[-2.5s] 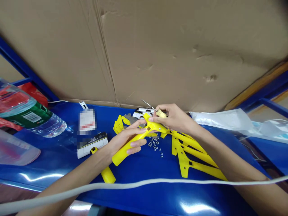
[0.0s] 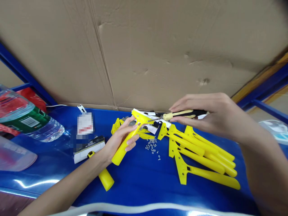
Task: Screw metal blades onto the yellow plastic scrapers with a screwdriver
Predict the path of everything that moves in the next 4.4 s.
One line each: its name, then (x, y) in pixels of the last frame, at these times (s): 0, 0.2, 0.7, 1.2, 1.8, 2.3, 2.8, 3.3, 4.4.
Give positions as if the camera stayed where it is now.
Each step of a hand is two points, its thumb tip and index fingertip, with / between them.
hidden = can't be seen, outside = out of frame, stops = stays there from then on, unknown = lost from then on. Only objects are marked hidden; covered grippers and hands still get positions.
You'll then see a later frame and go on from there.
yellow and black screwdriver: (175, 115) (174, 114) (169, 117) (165, 118) (169, 116) (169, 119) (168, 115) stops
right hand: (174, 120)/(171, 118) (171, 118)/(171, 115) (171, 121)/(165, 108) (168, 123)/(157, 114) (173, 121)/(167, 115) (173, 126)/(167, 123) (164, 120)/(163, 107) (164, 123)/(161, 109) (166, 122)/(162, 102)

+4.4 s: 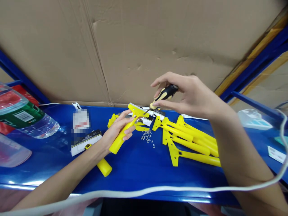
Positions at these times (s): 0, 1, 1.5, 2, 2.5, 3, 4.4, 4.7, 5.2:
right hand: (156, 105)/(152, 89) (155, 105)/(154, 98) (155, 107)/(154, 101) (158, 107)/(154, 100) (161, 106)/(158, 102) (155, 102)/(162, 98) (154, 104)/(153, 100) stops

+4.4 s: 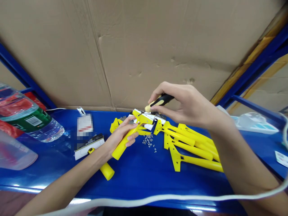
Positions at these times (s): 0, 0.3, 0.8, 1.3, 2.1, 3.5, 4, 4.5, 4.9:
right hand: (153, 109)/(152, 105) (152, 112)/(151, 107) (154, 110)/(153, 107) (153, 110)/(153, 103) (152, 112)/(152, 103) (153, 110)/(152, 100) (152, 107)/(151, 98) (152, 108)/(150, 102) (151, 111)/(150, 107)

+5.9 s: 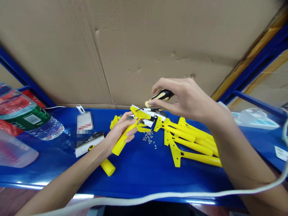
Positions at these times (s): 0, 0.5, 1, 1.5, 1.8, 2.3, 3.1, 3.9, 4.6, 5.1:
yellow and black screwdriver: (153, 101) (153, 102) (153, 102) (156, 105) (158, 104) (156, 103) (162, 84) (183, 68) (211, 46) (200, 49)
yellow scraper with metal blade: (128, 130) (129, 131) (128, 131) (129, 131) (130, 132) (127, 127) (120, 120) (166, 100) (170, 82) (164, 87)
black and white cardboard sleeve: hidden hidden hidden hidden hidden hidden hidden hidden (139, 99) (147, 104)
left hand: (138, 119)/(135, 114) (141, 121)/(136, 116) (140, 120)/(134, 114) (139, 121)/(135, 115) (141, 122)/(135, 116) (137, 118)/(128, 112) (126, 111)/(120, 104) (145, 104)/(139, 106) (137, 111)/(138, 112) (134, 113)/(144, 113)
right hand: (153, 103)/(153, 100) (153, 105)/(155, 104) (155, 106)/(152, 107) (151, 108)/(162, 109) (150, 106)/(164, 109) (151, 108)/(162, 108) (160, 88)/(169, 96) (181, 83)/(196, 82) (195, 61)/(200, 64) (188, 62)/(194, 67)

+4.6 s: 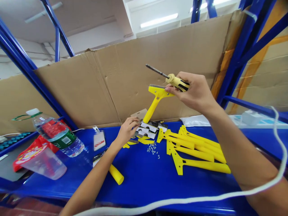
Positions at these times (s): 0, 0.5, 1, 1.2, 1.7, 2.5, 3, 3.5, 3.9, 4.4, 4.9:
yellow and black screwdriver: (172, 80) (166, 82) (163, 87) (159, 91) (152, 99) (144, 111) (145, 108) (148, 103) (147, 105) (140, 116) (118, 129)
yellow scraper with metal blade: (154, 103) (148, 109) (147, 111) (145, 119) (144, 134) (138, 148) (145, 140) (141, 136) (141, 138) (141, 160) (120, 168)
black and white cardboard sleeve: (140, 116) (144, 120) (147, 119) (148, 119) (153, 122) (136, 130) (144, 127) (143, 119) (136, 120) (144, 133) (122, 143)
yellow scraper with cardboard sleeve: (111, 168) (111, 168) (111, 168) (111, 168) (111, 168) (111, 168) (111, 168) (111, 168) (111, 168) (111, 168) (101, 177)
left hand: (139, 126)/(140, 126) (136, 128)/(143, 127) (138, 128)/(142, 125) (140, 127)/(142, 126) (145, 124)/(151, 129) (146, 136)/(145, 140) (147, 130)/(153, 137) (146, 129)/(142, 126) (143, 129)/(146, 135) (143, 139)/(149, 151) (108, 185)/(114, 168)
right hand: (165, 89)/(170, 89) (160, 91)/(167, 92) (158, 95)/(169, 96) (155, 102)/(162, 102) (151, 110)/(156, 111) (146, 127)/(148, 122) (152, 120)/(154, 118) (149, 115)/(157, 115) (149, 124)/(152, 118) (146, 130)/(151, 125) (123, 139)/(124, 134)

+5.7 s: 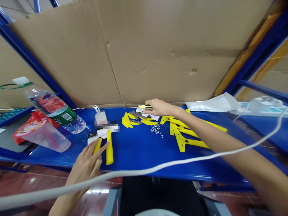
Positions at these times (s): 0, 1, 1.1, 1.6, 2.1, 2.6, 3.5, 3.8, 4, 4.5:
yellow and black screwdriver: (142, 107) (190, 107) (196, 105) (182, 117) (192, 109) (185, 111) (184, 112) (185, 110) (185, 109) (181, 112)
yellow scraper with cardboard sleeve: (97, 147) (112, 145) stops
yellow plastic scraper body: hidden (186, 108) (192, 103) (181, 110) (177, 111) (180, 111) (179, 111) (180, 113) (180, 114) (178, 119)
small yellow clamp plate: hidden hidden hidden hidden hidden hidden (151, 118) (148, 117) (147, 106) (136, 103)
left hand: (100, 156)/(108, 143) (194, 146)/(194, 141) (192, 145)/(192, 140) (176, 108)/(172, 107) (161, 103)/(161, 100) (145, 119)/(148, 117) (152, 128)/(154, 123) (152, 119)/(152, 121) (147, 105)/(145, 108) (137, 102)/(131, 104)
right hand: (142, 112)/(146, 108) (188, 109)/(191, 109) (195, 105)/(197, 107) (185, 116)/(185, 118) (179, 117)/(176, 113) (176, 116)/(179, 116) (175, 117)/(177, 116) (179, 113)/(176, 115) (180, 111)/(176, 114) (177, 116)/(176, 120)

